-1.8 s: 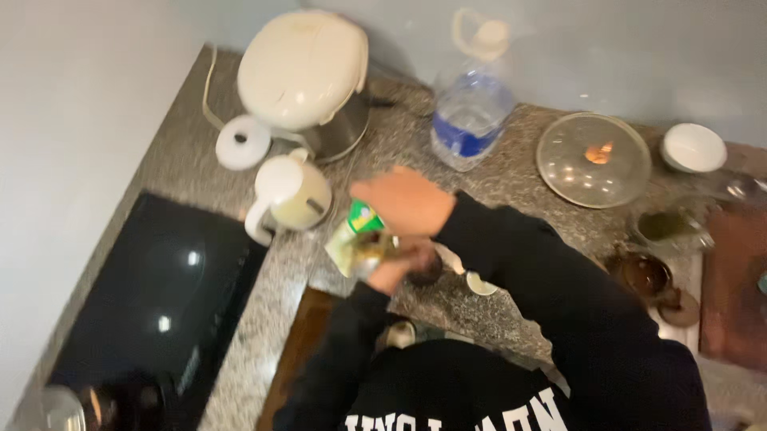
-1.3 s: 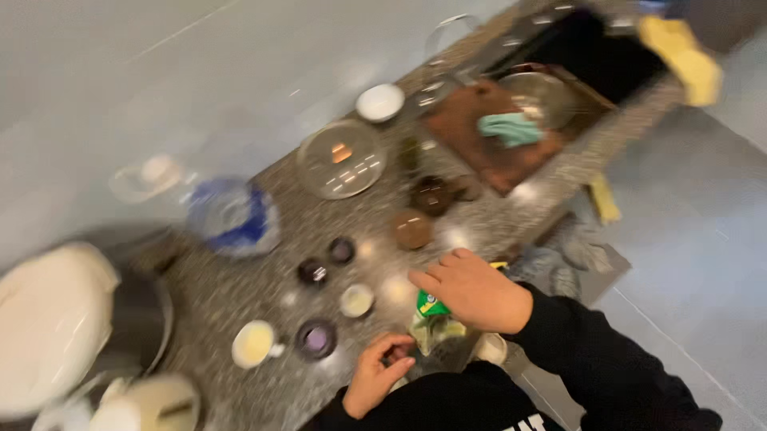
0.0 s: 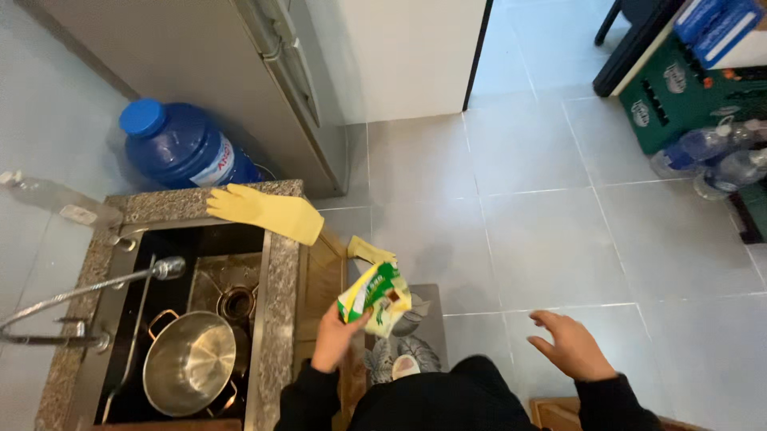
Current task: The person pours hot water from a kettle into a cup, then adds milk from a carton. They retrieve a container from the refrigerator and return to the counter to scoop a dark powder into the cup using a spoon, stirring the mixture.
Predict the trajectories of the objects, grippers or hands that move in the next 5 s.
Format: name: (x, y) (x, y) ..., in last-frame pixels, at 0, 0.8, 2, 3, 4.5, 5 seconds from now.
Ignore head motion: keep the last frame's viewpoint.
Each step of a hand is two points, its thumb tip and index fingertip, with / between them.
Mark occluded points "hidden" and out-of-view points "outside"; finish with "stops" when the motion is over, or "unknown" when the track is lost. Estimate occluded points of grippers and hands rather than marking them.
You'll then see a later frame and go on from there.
green and yellow milk pouch: (375, 299) (332, 192) (320, 129) (337, 56) hidden hidden
grey lower refrigerator door: (328, 120) (328, 120) (349, 89) (383, 38) hidden (294, 105)
left hand: (369, 320)/(360, 301) (340, 194)/(325, 201) (333, 131)/(319, 143) (345, 50)/(340, 58) (539, 314)/(541, 319) (496, 339)/(497, 345)
right hand: (530, 345)/(531, 321) (438, 141)/(430, 123) (377, 68)/(370, 64) outside unknown

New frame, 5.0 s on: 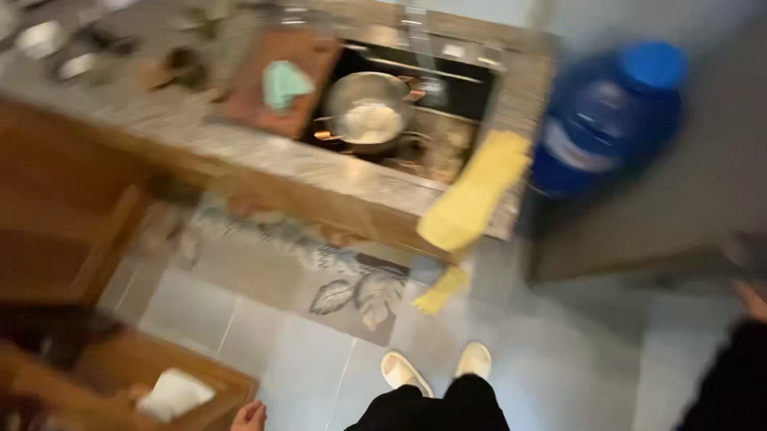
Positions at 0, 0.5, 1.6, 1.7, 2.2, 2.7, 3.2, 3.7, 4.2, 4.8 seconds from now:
grey lower refrigerator door: (659, 273) (755, 296) outside outside outside outside outside outside outside outside
left hand: (268, 396)/(264, 394) (380, 332)/(380, 328) (719, 369)/(711, 356) (752, 385)/(737, 371) outside outside (746, 420)/(734, 393) outside outside (712, 392)/(724, 387)

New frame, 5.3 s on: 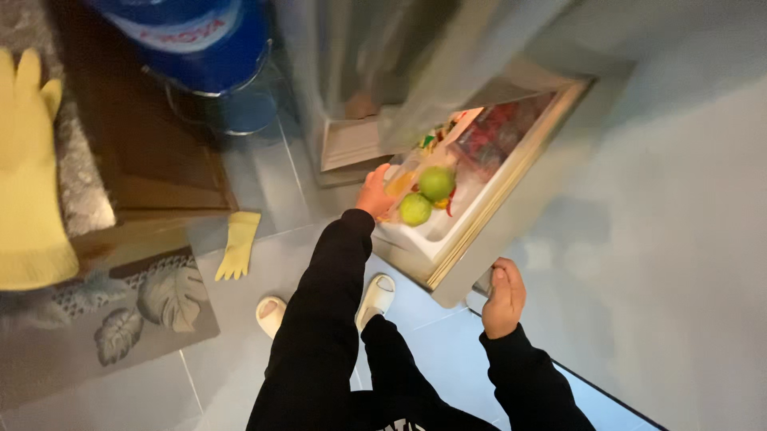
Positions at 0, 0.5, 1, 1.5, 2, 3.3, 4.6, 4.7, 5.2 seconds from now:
grey lower refrigerator door: (509, 194) (338, 213) (265, 221) (205, 259) hidden hidden hidden hidden hidden
left hand: (409, 197)/(394, 165) (217, 294)/(215, 288) outside outside outside outside outside outside unknown
right hand: (505, 276)/(487, 276) (453, 196)/(446, 196) (422, 168)/(437, 156) unknown

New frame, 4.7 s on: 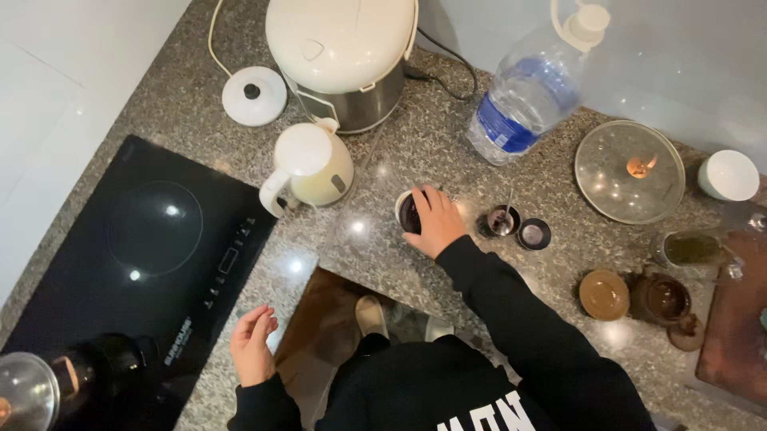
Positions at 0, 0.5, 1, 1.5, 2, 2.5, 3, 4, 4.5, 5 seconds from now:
dark coffee filter cup: (501, 221) (501, 221) (506, 221) (448, 204) (414, 198) (416, 195) (414, 188) stops
small metal spoon: (508, 208) (508, 208) (511, 209) (444, 197) (413, 197) (414, 200) (415, 199) (459, 186) (481, 179) (373, 208)
dark coffee filter press disc: hidden hidden hidden hidden hidden hidden hidden hidden (482, 206) (382, 214)
left hand: (265, 320)/(265, 315) (261, 281)/(263, 275) (319, 265)/(319, 258) (381, 235)/(380, 226) (392, 222)/(391, 212) (397, 221)/(395, 205) (402, 219)/(398, 211) (400, 223)/(399, 219) (378, 254)/(371, 252) (327, 312)/(322, 311)
right hand: (405, 240)/(415, 196) (397, 235)/(412, 193) (490, 240)/(522, 194) (437, 234)/(445, 179) (416, 229)/(413, 177) (424, 231)/(407, 181) (419, 233)/(407, 178) (410, 215)/(419, 210) (477, 204)/(485, 200) (390, 217)/(396, 208)

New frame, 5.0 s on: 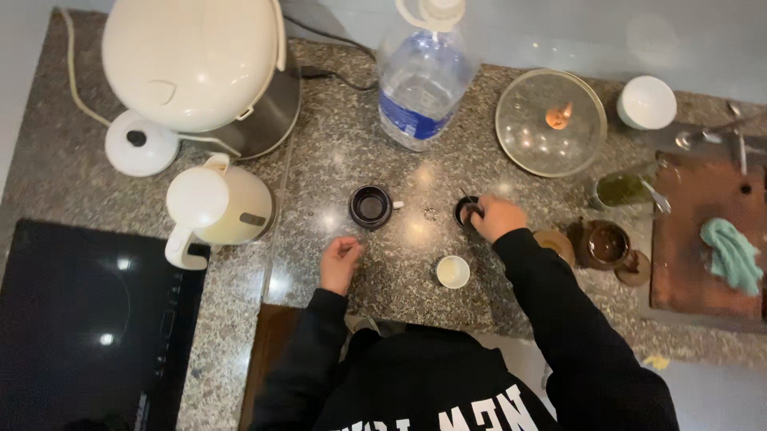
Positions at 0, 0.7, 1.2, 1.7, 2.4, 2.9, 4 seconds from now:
small metal spoon: (466, 201) (587, 320) stops
dark coffee filter press disc: (469, 212) hidden hidden hidden hidden hidden (582, 333)
left hand: (362, 246)/(359, 242) (337, 292)/(344, 284) outside outside outside outside outside
right hand: (473, 220)/(484, 218) (517, 327)/(509, 308) (390, 366)/(382, 345) (362, 391)/(351, 375) (376, 415)/(367, 393) outside outside/(417, 395)

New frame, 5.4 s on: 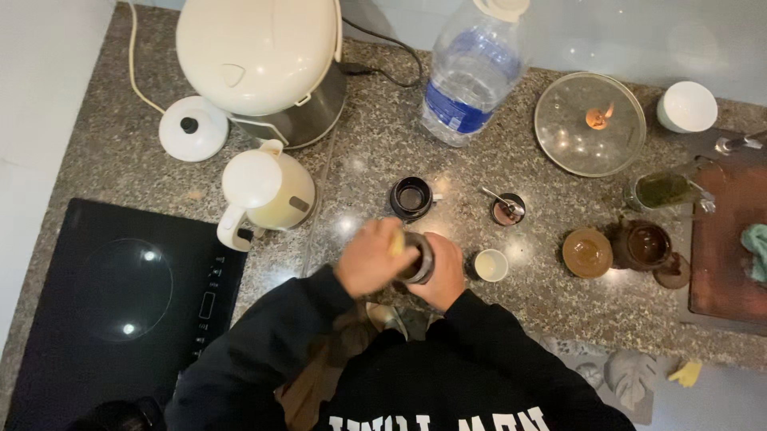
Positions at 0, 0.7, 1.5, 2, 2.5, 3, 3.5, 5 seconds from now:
dark coffee filter cup: (411, 195) (411, 195) (411, 195) (411, 195) (411, 195) (411, 195) (411, 195) (383, 230)
clear jar of dark powder: (413, 259) (437, 265) (378, 240) (383, 244) (402, 250) (423, 253) (428, 253) (431, 251)
yellow jar lid with white inside: (395, 245) (373, 222) stops
brown scoop spoon: hidden hidden (403, 244) (413, 245) (423, 246) (442, 248) (445, 247) (450, 242)
left hand: (418, 260)/(400, 232) (366, 248)/(359, 230) (334, 234)/(344, 201) (345, 246)/(343, 210) (363, 243)/(374, 220) (393, 246)/(398, 239) (392, 256)/(392, 254) (395, 252)/(368, 207)
right hand: (402, 283)/(418, 241) (425, 303)/(449, 252) (441, 255)/(427, 249) (418, 250)/(424, 258) (428, 256)/(435, 258) (456, 254)/(457, 256) (465, 250)/(467, 248) (486, 236)/(481, 234)

